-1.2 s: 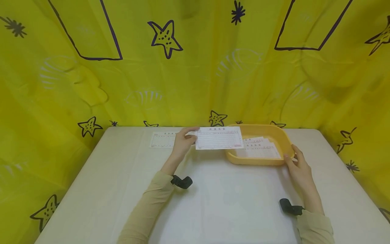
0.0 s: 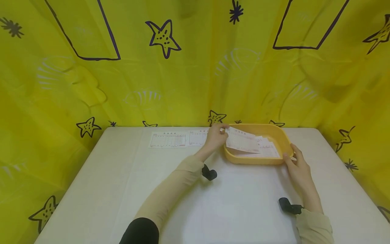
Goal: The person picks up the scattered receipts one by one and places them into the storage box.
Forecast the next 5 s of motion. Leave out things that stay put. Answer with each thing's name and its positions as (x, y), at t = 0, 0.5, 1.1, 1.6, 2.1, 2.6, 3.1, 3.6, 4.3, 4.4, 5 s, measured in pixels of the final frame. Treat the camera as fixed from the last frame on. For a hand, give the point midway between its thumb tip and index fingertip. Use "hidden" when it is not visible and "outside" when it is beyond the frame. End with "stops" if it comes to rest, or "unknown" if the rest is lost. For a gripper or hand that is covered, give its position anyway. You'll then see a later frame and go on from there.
white paper receipt: (243, 141) (245, 142) (251, 148) stops
left hand: (230, 131) (235, 131) (229, 129) (216, 132) (199, 132) (181, 132) (163, 132) (158, 134) stops

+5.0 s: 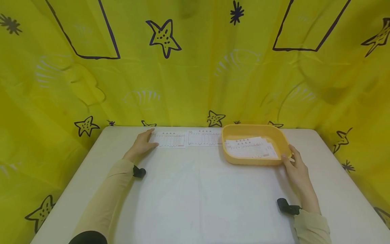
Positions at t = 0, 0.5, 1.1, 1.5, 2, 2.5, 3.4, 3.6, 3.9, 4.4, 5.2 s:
white paper receipt: (169, 140) (169, 139) (169, 139) (166, 139) (163, 139) (169, 141) (202, 138) (209, 137) (226, 138) (239, 139) (245, 142)
left hand: (158, 136) (158, 135) (158, 139) (150, 135) (145, 136) (150, 139) (183, 136) (190, 135) (207, 133) (227, 129) (232, 128)

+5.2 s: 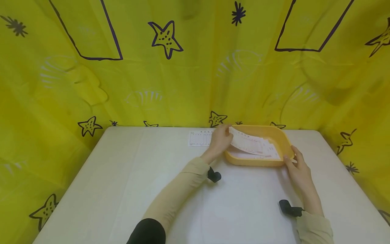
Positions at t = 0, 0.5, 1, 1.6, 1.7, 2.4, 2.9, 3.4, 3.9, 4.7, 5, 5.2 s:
white paper receipt: (247, 143) (252, 149) stops
white paper receipt: (200, 139) (200, 139) (200, 139) (200, 139) (200, 139) (200, 139) (207, 137) (207, 138) (203, 138) (192, 136) (197, 136) (202, 137)
left hand: (234, 129) (222, 129) (205, 132) (193, 129) (193, 130) (197, 136) (197, 135) (195, 136) (190, 134) (176, 137) (180, 137) (186, 138)

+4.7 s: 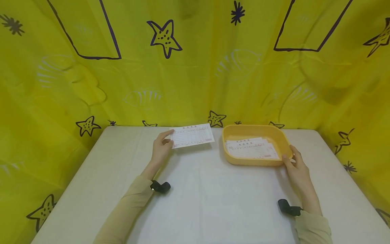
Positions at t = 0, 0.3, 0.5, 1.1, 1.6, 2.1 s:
white paper receipt: (192, 136) (197, 135) (203, 137) (229, 142) (249, 143) (258, 143)
left hand: (175, 136) (179, 137) (185, 138) (212, 140) (235, 138) (249, 137)

